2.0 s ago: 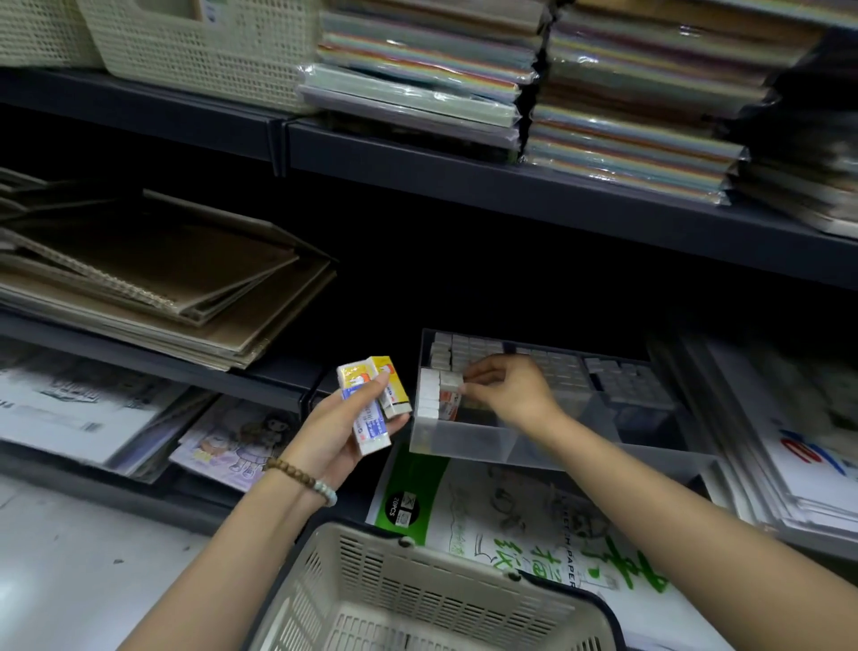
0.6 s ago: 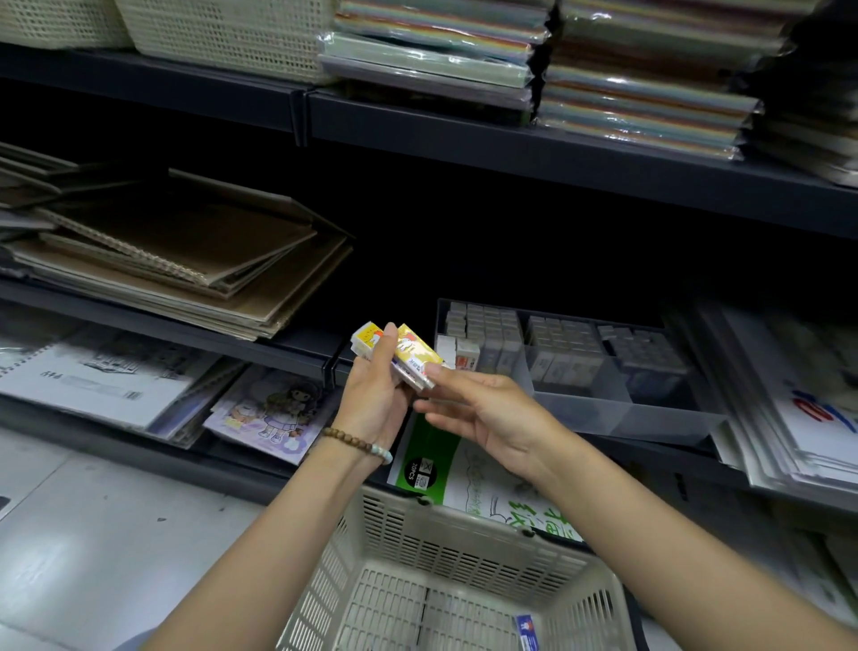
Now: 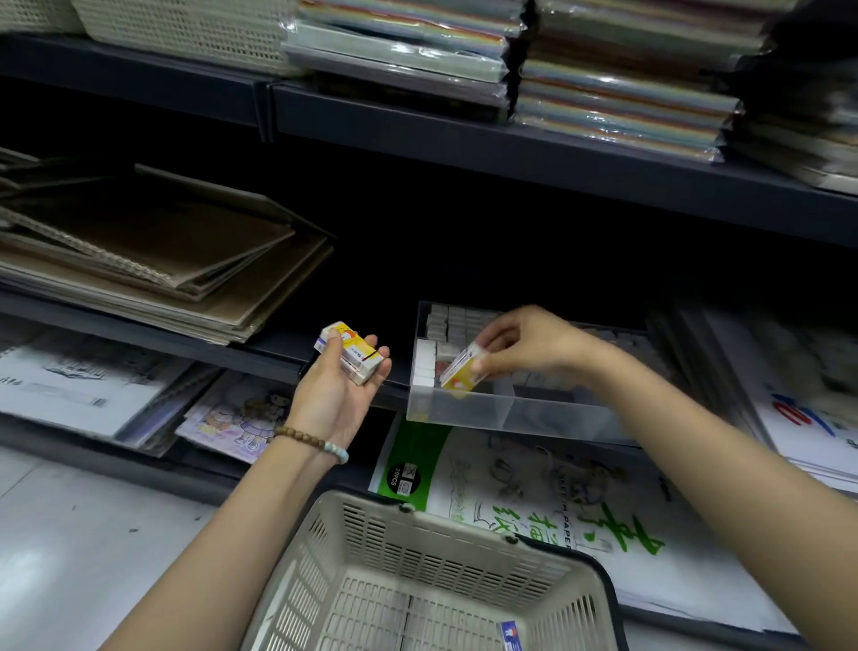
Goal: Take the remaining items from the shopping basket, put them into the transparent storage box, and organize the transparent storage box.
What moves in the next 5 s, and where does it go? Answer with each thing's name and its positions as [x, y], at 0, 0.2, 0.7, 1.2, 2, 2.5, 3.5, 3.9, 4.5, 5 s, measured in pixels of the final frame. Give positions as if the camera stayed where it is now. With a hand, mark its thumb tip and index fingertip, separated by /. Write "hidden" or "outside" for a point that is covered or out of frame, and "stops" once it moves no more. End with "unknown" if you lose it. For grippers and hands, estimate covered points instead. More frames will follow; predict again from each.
yellow-sleeved eraser: [463, 368] [446, 385] [447, 391] [447, 391] hidden hidden hidden hidden hidden hidden
yellow and blue eraser bunch: [351, 352] [356, 356] [376, 356] [454, 322] [456, 376] [447, 396] [438, 389] [438, 389] hidden hidden
left hand: [336, 331]/[359, 331] [341, 334]/[365, 334] [369, 338]/[386, 327] [408, 327]/[438, 313] [424, 373]/[431, 343] [416, 366]/[420, 356] [412, 570]/[419, 551] outside outside outside
right hand: [474, 371]/[476, 351] [451, 378]/[457, 360] [460, 347]/[466, 340] [471, 327]/[458, 323] [459, 364]/[458, 348] [434, 373]/[453, 380] [510, 560]/[499, 550] outside outside outside

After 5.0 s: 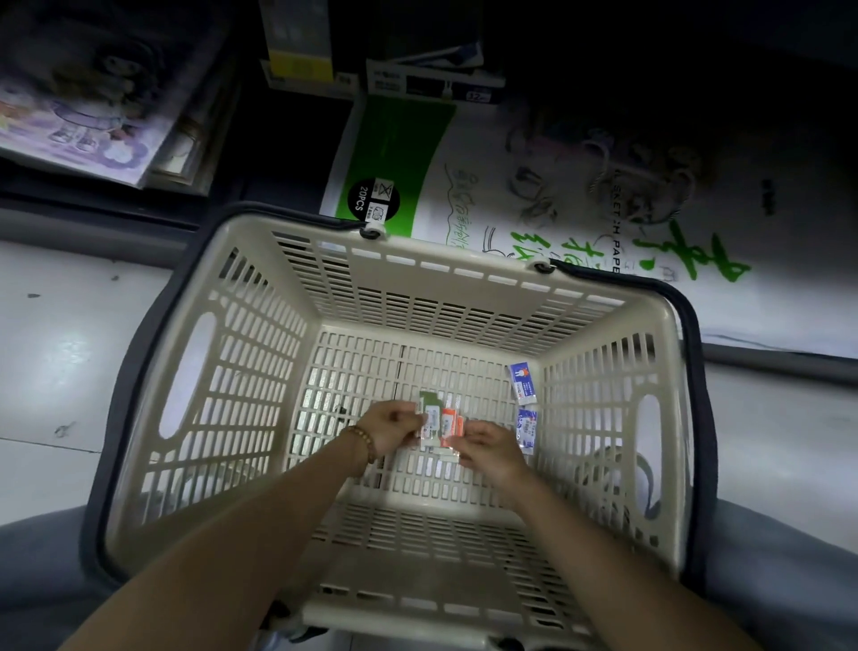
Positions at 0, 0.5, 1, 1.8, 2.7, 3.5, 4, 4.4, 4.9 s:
blue-sleeved eraser: [523, 383] [523, 383] [523, 384] [505, 378] [505, 378] [505, 378] [505, 378] [505, 378] [494, 368]
blue-sleeved eraser: [526, 430] [526, 430] [526, 430] [526, 430] [526, 430] [526, 430] [517, 418] [493, 422] [510, 368]
orange-sleeved eraser: [453, 428] [442, 390] [499, 358] [499, 358] [499, 357] [428, 375] [413, 395] [411, 391] [401, 379]
orange-sleeved eraser: [446, 427] [433, 405] [474, 402] [472, 398] [419, 381] [409, 376] [396, 395] [393, 393] [383, 382]
green-sleeved eraser: [430, 419] [427, 396] [450, 402] [450, 402] [435, 389] hidden hidden hidden hidden
green-sleeved eraser: [425, 421] [421, 394] [417, 387] [431, 387] [406, 368] [402, 358] [393, 375] [391, 373] [378, 359]
left hand: [423, 419]/[426, 416] [431, 368]/[446, 384] [431, 389]/[427, 388] [439, 390]/[434, 401] [436, 369]/[425, 374] [430, 356]/[439, 374] [420, 383]/[423, 392] [418, 379]/[424, 390] [405, 365]/[409, 374]
right hand: [446, 438]/[452, 429] [450, 403]/[447, 394] [510, 389]/[523, 369] [474, 399]/[488, 399] [486, 374]/[488, 364] [454, 387]/[453, 381] [505, 427]/[525, 393] [483, 425]/[497, 420] [478, 361]/[494, 379]

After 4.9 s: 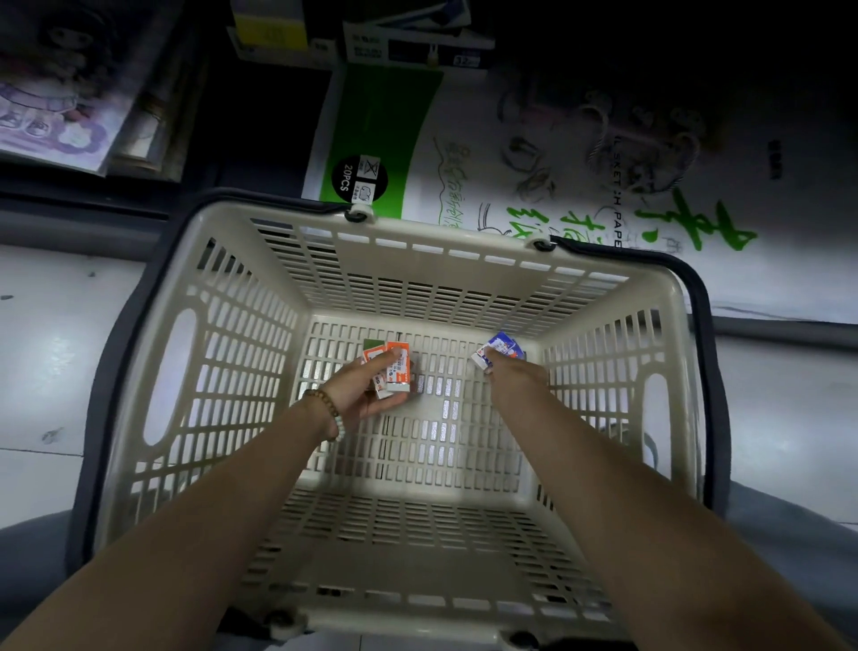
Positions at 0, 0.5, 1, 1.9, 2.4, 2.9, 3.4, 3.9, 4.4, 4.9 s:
blue-sleeved eraser: [493, 350] [486, 329] hidden outside outside hidden hidden hidden hidden hidden
blue-sleeved eraser: [509, 350] [479, 341] hidden hidden hidden hidden hidden hidden hidden hidden
orange-sleeved eraser: [398, 366] [385, 337] outside outside outside hidden hidden outside outside hidden
orange-sleeved eraser: [379, 370] [356, 342] hidden hidden hidden hidden hidden hidden hidden hidden
green-sleeved eraser: [373, 348] [356, 307] hidden hidden hidden hidden hidden hidden hidden hidden
left hand: [402, 353]/[406, 361] [397, 324]/[407, 324] unknown
right hand: [476, 344]/[493, 361] [480, 321]/[467, 311] unknown

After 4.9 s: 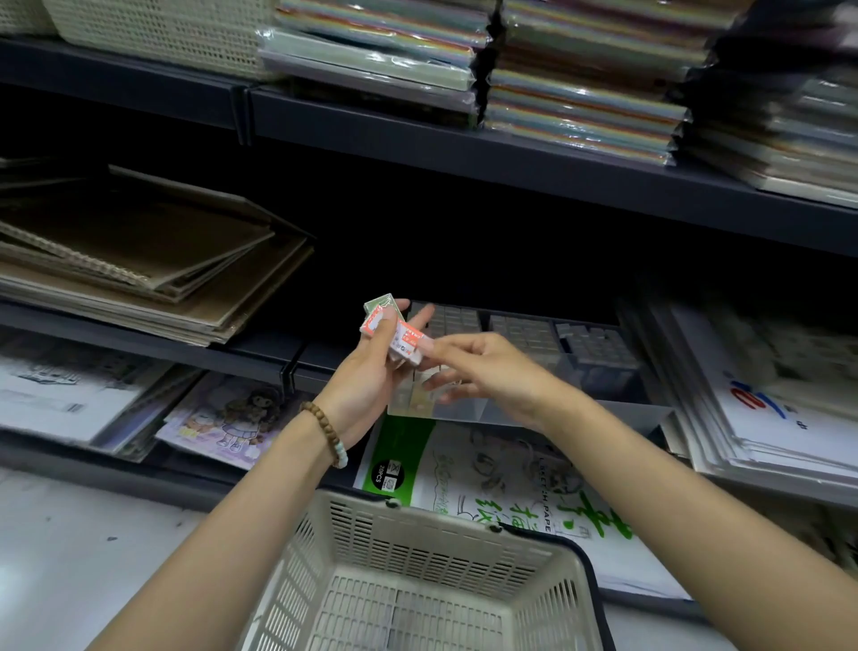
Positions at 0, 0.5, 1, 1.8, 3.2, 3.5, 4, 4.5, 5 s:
transparent storage box: [530, 373] [530, 373] [530, 373] [530, 373] [467, 370] [480, 365] [469, 356] stops
orange-sleeved eraser: [395, 336] [448, 339] [456, 374] [451, 392] hidden hidden hidden hidden hidden
green-sleeved eraser: [381, 307] [448, 346] [452, 370] hidden hidden hidden hidden hidden hidden
left hand: [393, 311]/[419, 301] [434, 331]/[429, 333] [408, 358]/[403, 333] [396, 344]/[390, 315] [419, 406]/[394, 414] [423, 336]/[425, 343] [467, 375]/[429, 356] [412, 303]/[351, 287] [410, 318]/[340, 297]
right hand: [417, 345]/[409, 351] [465, 342]/[454, 335] [456, 368]/[456, 351] [450, 349]/[457, 354] [498, 402]/[528, 352] [511, 419]/[537, 394] [564, 384]/[577, 366] [517, 405]/[579, 379] [555, 404]/[585, 356]

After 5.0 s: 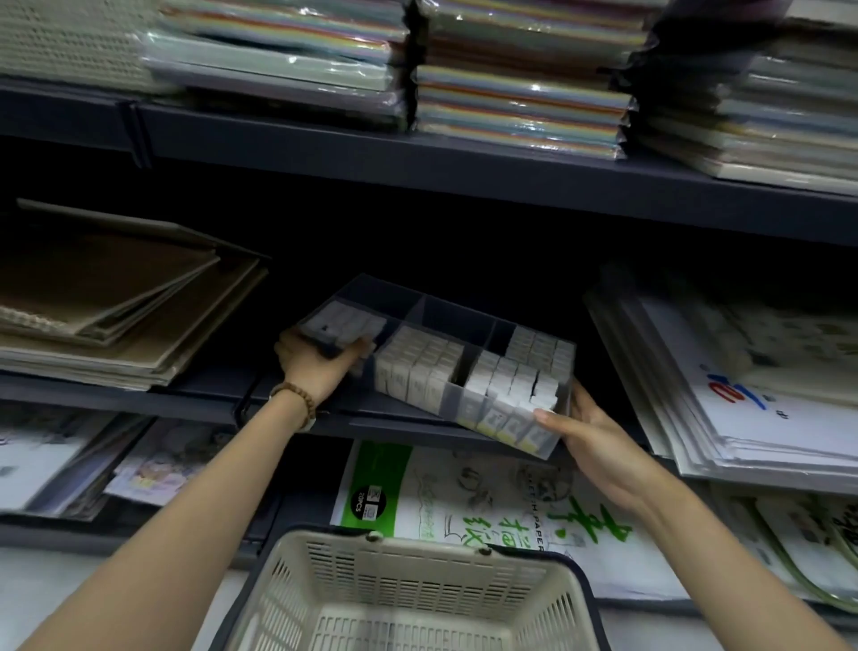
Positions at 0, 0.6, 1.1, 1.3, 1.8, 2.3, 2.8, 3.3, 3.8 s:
transparent storage box: [440, 365] [445, 410] [441, 411] [441, 410] [442, 409] [434, 412] [425, 416] [422, 408] [431, 394]
left hand: [371, 338]/[296, 321] [367, 426]/[284, 431] [337, 424]/[288, 402] [340, 423]/[289, 404] [317, 415]/[302, 392] [319, 414]/[311, 389] [314, 414]/[306, 386] [309, 397]/[313, 373] [324, 377]/[311, 356]
right hand: [529, 418]/[558, 363] [562, 422]/[572, 385] [566, 399]/[570, 395] [551, 417]/[569, 401] [518, 374]/[532, 346] [359, 398]/[375, 400] [334, 429]/[378, 407] [341, 413]/[376, 396] [362, 394]/[379, 393]

